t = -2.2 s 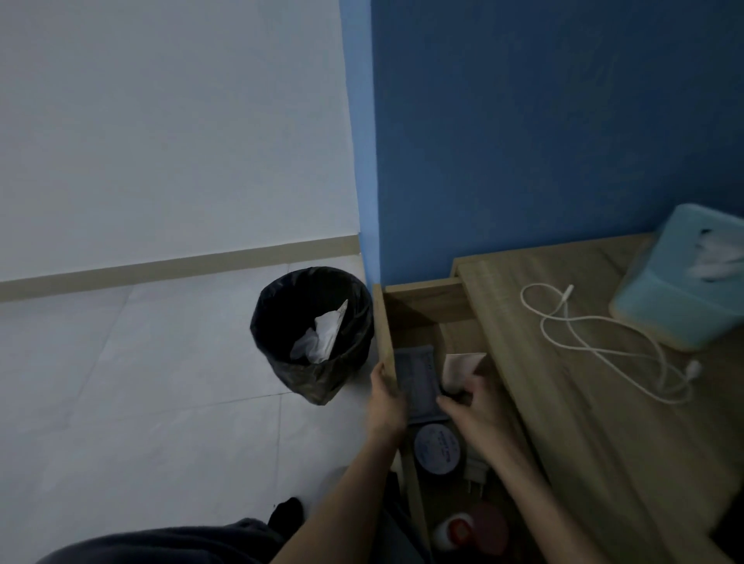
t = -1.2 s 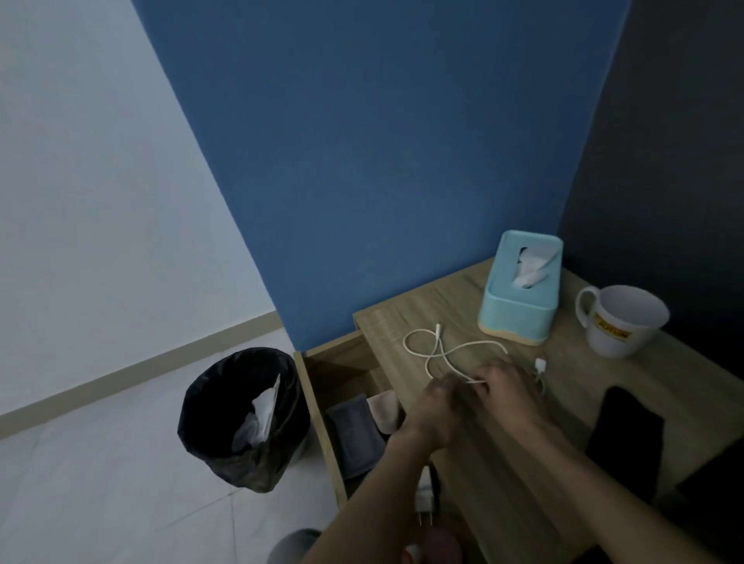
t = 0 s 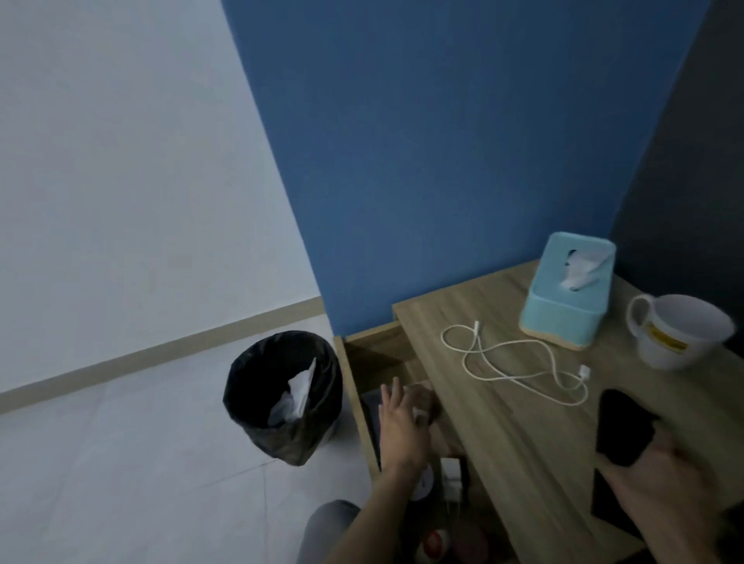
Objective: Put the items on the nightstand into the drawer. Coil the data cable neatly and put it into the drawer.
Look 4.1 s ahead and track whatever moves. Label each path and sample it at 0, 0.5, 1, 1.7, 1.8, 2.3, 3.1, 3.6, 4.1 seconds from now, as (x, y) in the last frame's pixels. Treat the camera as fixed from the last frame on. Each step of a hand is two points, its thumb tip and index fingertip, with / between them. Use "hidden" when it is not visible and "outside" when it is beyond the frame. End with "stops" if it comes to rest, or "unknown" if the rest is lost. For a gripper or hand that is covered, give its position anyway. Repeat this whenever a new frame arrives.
white data cable: (514, 364) (514, 364) (514, 364) (514, 364) (514, 364) (514, 364) (484, 379) outside hidden
black oblong case: (525, 429) (442, 403) (385, 399) (383, 410) (384, 408) (399, 422) (399, 422) hidden hidden
pale pink tube with black cap: (422, 400) (422, 400) (422, 400) (422, 400) (422, 400) (413, 375) (421, 398) hidden hidden
left hand: (414, 414)/(414, 381) (393, 436)/(364, 412) (373, 410)/(354, 395) (376, 399)/(355, 389) (378, 397)/(355, 390) (372, 402)/(363, 395) (388, 308)/(367, 283) outside unknown

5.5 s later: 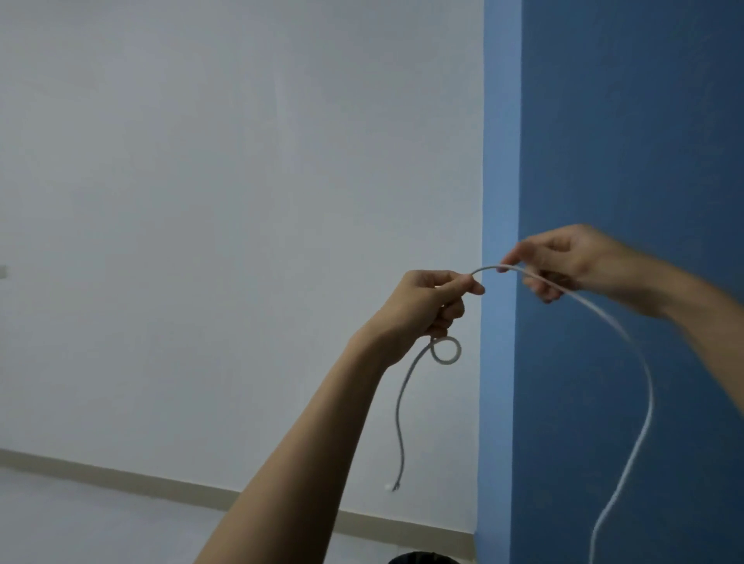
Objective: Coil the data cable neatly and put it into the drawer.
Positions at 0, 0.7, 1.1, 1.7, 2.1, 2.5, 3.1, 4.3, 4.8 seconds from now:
white data cable: (511, 270) (485, 272) (469, 296) (456, 318) (485, 252) (487, 271) (563, 340) (533, 318) (522, 345)
left hand: (471, 277)/(484, 296) (469, 241)/(489, 250) (429, 256)/(443, 265) (448, 247)/(463, 262) (462, 260)/(459, 287) (473, 272)/(474, 300) (473, 276)/(483, 304) (540, 346)/(621, 310) unknown
right hand: (507, 251)/(497, 276) (465, 303)/(465, 292) (465, 339)/(475, 339) (478, 315)/(468, 304) (506, 238)/(501, 252) (496, 266)/(493, 283) (525, 228)/(518, 248) (496, 210)/(485, 232) unknown

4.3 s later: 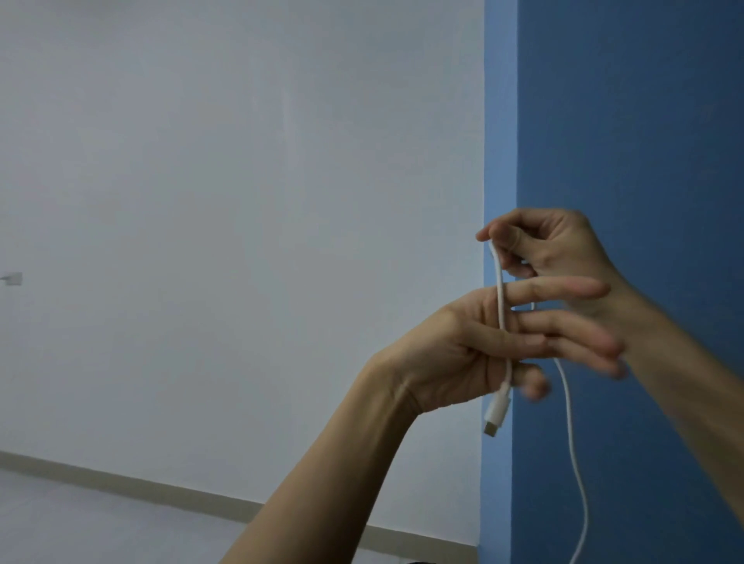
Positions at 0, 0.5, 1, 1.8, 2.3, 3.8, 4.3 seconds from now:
white data cable: (529, 326) (518, 352) (508, 376) (493, 396) (524, 361) (494, 367) (513, 377)

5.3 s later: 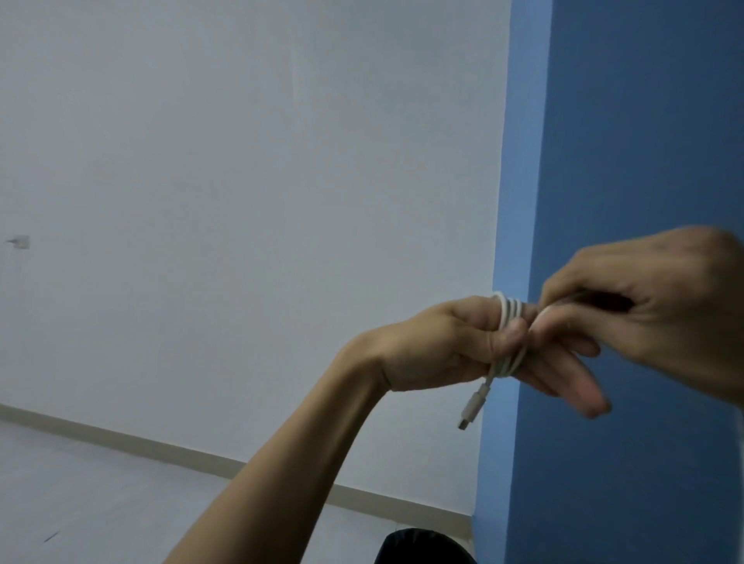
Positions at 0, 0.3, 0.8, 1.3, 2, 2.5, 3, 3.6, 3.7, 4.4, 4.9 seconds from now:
white data cable: (509, 331) (527, 337) (464, 300) (507, 350) (450, 299) (508, 359) (515, 347) (512, 334) (507, 335) (546, 323) (538, 332)
left hand: (521, 335)/(570, 354) (542, 367)/(595, 380) (488, 313)/(520, 276) (546, 364)/(583, 375) (481, 307)/(513, 286) (532, 377)/(577, 379) (573, 370)/(572, 369) (498, 251)/(517, 353) (490, 245)/(512, 334) (496, 292)/(523, 323) (524, 335)/(519, 311)
right hand: (528, 317)/(552, 323) (528, 254)/(523, 299) (482, 385)/(491, 417) (524, 287)/(519, 294) (494, 393)/(500, 424) (527, 304)/(521, 319) (566, 333)/(494, 324) (536, 322)/(512, 314) (541, 320)/(510, 303) (563, 279)/(564, 327) (556, 290)/(550, 342)

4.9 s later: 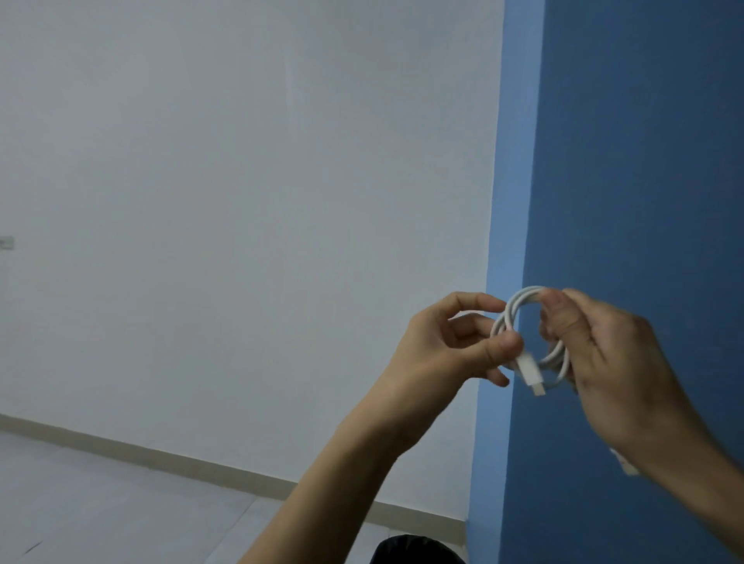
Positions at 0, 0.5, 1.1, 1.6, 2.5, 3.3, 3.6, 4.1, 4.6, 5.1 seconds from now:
white data cable: (531, 335) (509, 354) (506, 359) (516, 356) (489, 333) (492, 328) (494, 338) (483, 334) (438, 351) (475, 340)
left hand: (517, 338)/(512, 314) (489, 332)/(490, 319) (478, 337)/(498, 359) (479, 352)/(485, 360) (480, 309)/(481, 324) (481, 305)/(475, 322) (485, 313)/(481, 331) (466, 313)/(477, 332) (429, 330)/(424, 356) (449, 320)/(461, 333)
right hand: (549, 292)/(543, 345) (533, 322)/(528, 367) (521, 320)/(527, 366) (526, 318)/(537, 362) (554, 333)/(531, 347) (509, 339)/(543, 324) (486, 340)/(524, 322) (503, 365)/(476, 359) (580, 305)/(575, 336) (483, 343)/(491, 342)

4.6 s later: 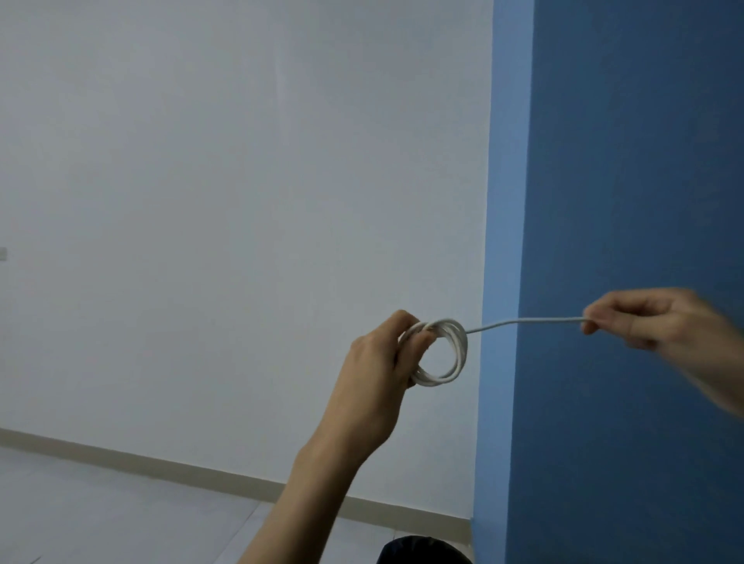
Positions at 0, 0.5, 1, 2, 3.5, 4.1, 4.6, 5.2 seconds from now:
white data cable: (439, 351) (476, 339) (483, 342) (462, 340) (495, 344) (496, 337) (471, 352) (447, 399)
left hand: (429, 330)/(425, 356) (449, 319)/(462, 332) (459, 322)/(470, 340) (443, 324)/(442, 336) (482, 315)/(479, 325) (469, 352)/(457, 339) (465, 339)/(455, 356) (414, 389)/(430, 386)
right hand: (583, 299)/(579, 331) (485, 342)/(494, 340) (458, 336)/(472, 355) (485, 348)/(491, 343) (523, 349)/(507, 383) (516, 335)/(521, 388) (482, 353)/(481, 408) (473, 418)/(482, 464)

